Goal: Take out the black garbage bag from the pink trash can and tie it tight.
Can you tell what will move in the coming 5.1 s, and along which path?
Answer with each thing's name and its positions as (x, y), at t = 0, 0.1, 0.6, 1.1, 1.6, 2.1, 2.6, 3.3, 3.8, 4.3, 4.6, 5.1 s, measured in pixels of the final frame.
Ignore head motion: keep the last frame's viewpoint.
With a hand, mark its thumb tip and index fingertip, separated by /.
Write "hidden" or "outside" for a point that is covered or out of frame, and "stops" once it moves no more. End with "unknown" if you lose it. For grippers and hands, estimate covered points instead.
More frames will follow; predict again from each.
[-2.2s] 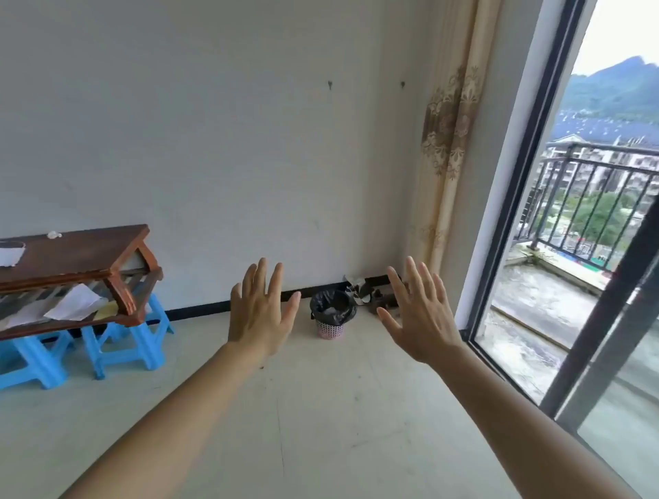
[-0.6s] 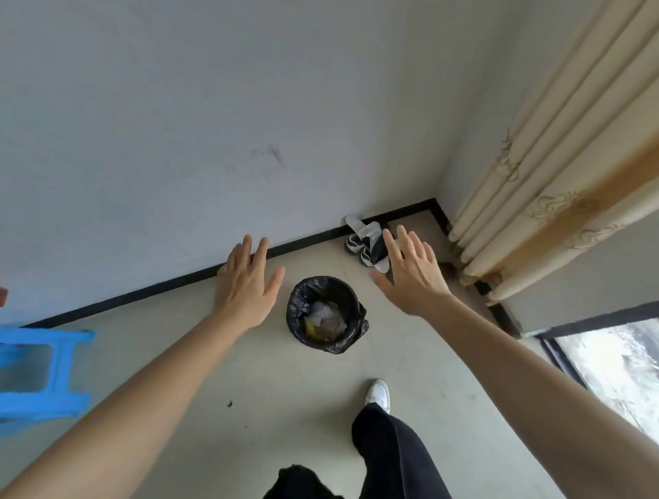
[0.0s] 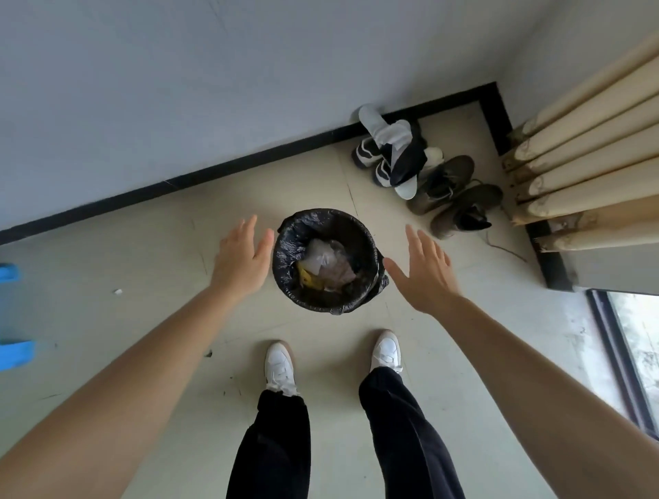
black garbage bag: (328, 261) (328, 261) (326, 258) (322, 267) (328, 263) (321, 262) (290, 295) (37, 313) (151, 311) (168, 297) (185, 283) (199, 276)
left hand: (270, 231)/(254, 215) (267, 240)/(253, 236) (279, 248)/(290, 255) (276, 263)/(286, 268) (318, 269)/(313, 274) (279, 256)/(275, 257) (179, 277)/(162, 255) outside (98, 318)/(81, 312) (90, 271)/(72, 273) (87, 232)/(72, 235) (156, 253)/(121, 248)
right hand: (388, 258)/(411, 225) (375, 260)/(402, 238) (363, 269)/(362, 275) (360, 266)/(364, 288) (347, 257)/(359, 269) (383, 233)/(381, 228) (351, 207)/(352, 201) (129, 246)/(147, 235) (178, 292)/(197, 262) (189, 298)/(232, 257) (191, 247)/(201, 244) (193, 239)/(201, 233)

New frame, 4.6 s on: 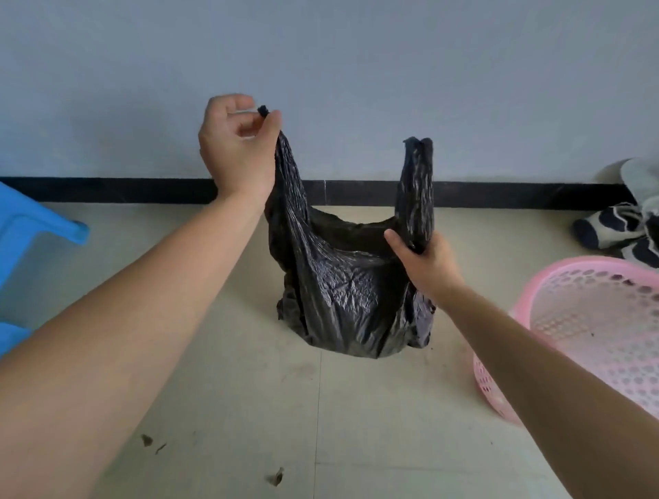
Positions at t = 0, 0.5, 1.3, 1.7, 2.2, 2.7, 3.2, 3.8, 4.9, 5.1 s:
black garbage bag: (352, 288) (351, 297) (349, 336) (330, 327) (340, 358) (343, 362) (345, 365) (330, 342) (349, 341) (351, 339)
left hand: (274, 113)/(251, 105) (323, 220)/(259, 206) (335, 245)/(326, 256) (317, 247)/(301, 252) (319, 307)/(328, 280) (340, 249)/(331, 276) (328, 254)/(351, 269) (319, 235)/(339, 238) (314, 254)/(317, 252) (306, 262)/(299, 243)
right hand: (385, 230)/(392, 236) (392, 218)/(389, 224) (346, 267)/(359, 277) (359, 267)/(364, 276) (352, 269)/(353, 277) (335, 266)/(347, 239) (418, 157)/(396, 176) (412, 210)/(389, 198) (362, 286)/(360, 282) (360, 288)/(357, 287)

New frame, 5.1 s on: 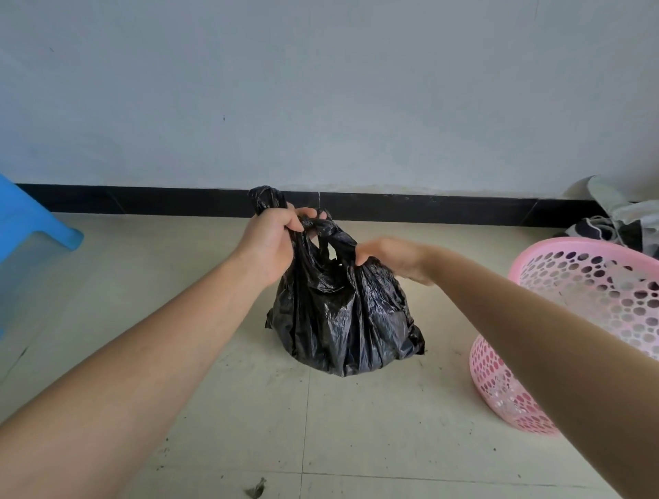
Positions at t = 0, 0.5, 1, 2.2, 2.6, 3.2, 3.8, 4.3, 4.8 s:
black garbage bag: (343, 317) (344, 318) (343, 314) (348, 315) (348, 306) (347, 312) (342, 324) (344, 328) (373, 307)
left hand: (299, 235)/(293, 212) (293, 252)/(273, 231) (242, 251)/(243, 263) (312, 273)/(316, 290) (306, 250)/(309, 260) (314, 267)/(320, 254) (336, 247)/(327, 265) (336, 254)/(334, 277) (333, 244)/(329, 259)
right hand: (352, 261)/(350, 268) (326, 200)/(319, 219) (420, 257)/(407, 257) (393, 274)/(397, 284) (369, 253)/(377, 258) (356, 256)/(352, 268) (342, 276)/(345, 283) (359, 215)/(348, 226) (400, 203)/(400, 203)

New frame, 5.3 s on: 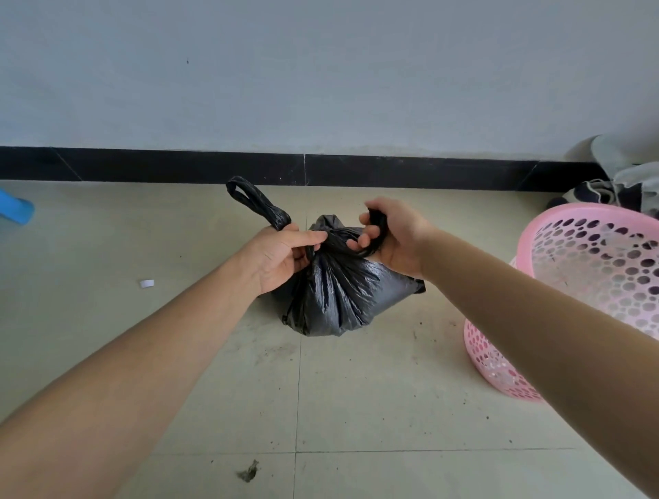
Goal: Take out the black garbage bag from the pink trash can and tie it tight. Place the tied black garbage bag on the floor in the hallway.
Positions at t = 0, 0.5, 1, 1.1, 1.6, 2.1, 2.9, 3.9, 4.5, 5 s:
black garbage bag: (340, 283) (335, 274) (330, 309) (331, 307) (329, 302) (308, 305) (303, 299) (309, 283) hidden hidden
left hand: (327, 239)/(296, 235) (314, 248)/(287, 228) (295, 246)/(290, 236) (301, 247)/(298, 237) (319, 232)/(315, 224) (298, 237)/(297, 227) (309, 230)/(310, 226) (283, 250)/(282, 270) unknown
right hand: (366, 205)/(363, 219) (364, 228)/(357, 205) (343, 259)/(339, 262) (345, 258)/(340, 261) (338, 267)/(327, 264) (328, 265)/(321, 264) (317, 242)/(318, 244) (345, 259)/(350, 246) unknown

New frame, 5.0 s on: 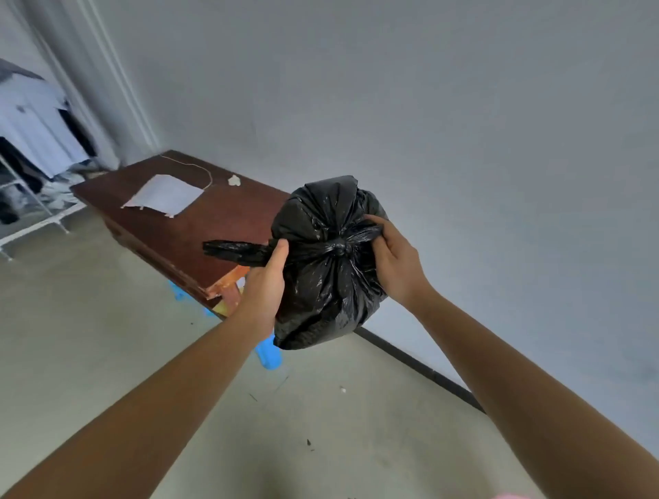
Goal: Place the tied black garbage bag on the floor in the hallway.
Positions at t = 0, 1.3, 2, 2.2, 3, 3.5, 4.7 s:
black garbage bag: (326, 262) outside outside outside outside outside outside
left hand: (287, 238)/(291, 260) outside outside outside outside outside outside
right hand: (378, 236)/(363, 217) outside outside outside outside outside outside

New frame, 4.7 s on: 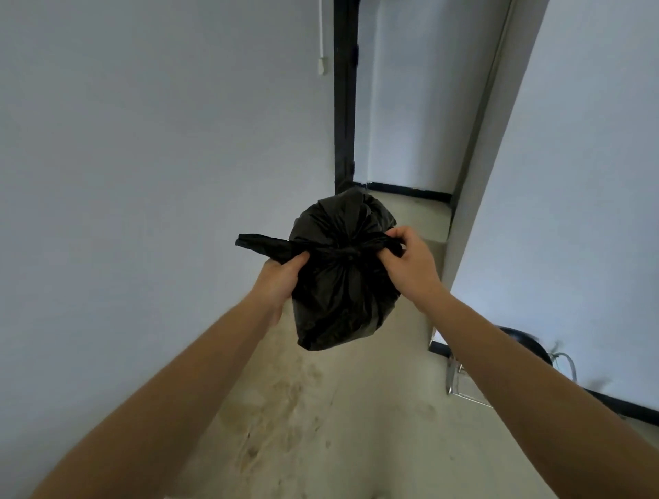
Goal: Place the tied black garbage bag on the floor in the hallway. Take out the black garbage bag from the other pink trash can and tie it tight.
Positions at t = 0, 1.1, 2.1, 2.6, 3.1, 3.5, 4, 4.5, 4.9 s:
black garbage bag: (343, 270) (333, 120) (348, 118) (350, 162) (344, 217) (344, 219) (344, 219) hidden hidden
left hand: (310, 250)/(313, 250) (323, 119)/(325, 120) (341, 122)/(340, 122) (342, 164)/(344, 166) (336, 217)/(336, 221) (333, 210)/(335, 214) (357, 116)/(353, 112) (387, 67)/(388, 57) (428, 81)/(439, 71)
right hand: (376, 244)/(380, 237) (345, 122)/(347, 119) (357, 123)/(357, 119) (357, 164)/(357, 164) (351, 216)/(350, 218) (352, 211)/(352, 213) (370, 121)/(373, 117) (403, 72)/(411, 61) (431, 91)/(444, 76)

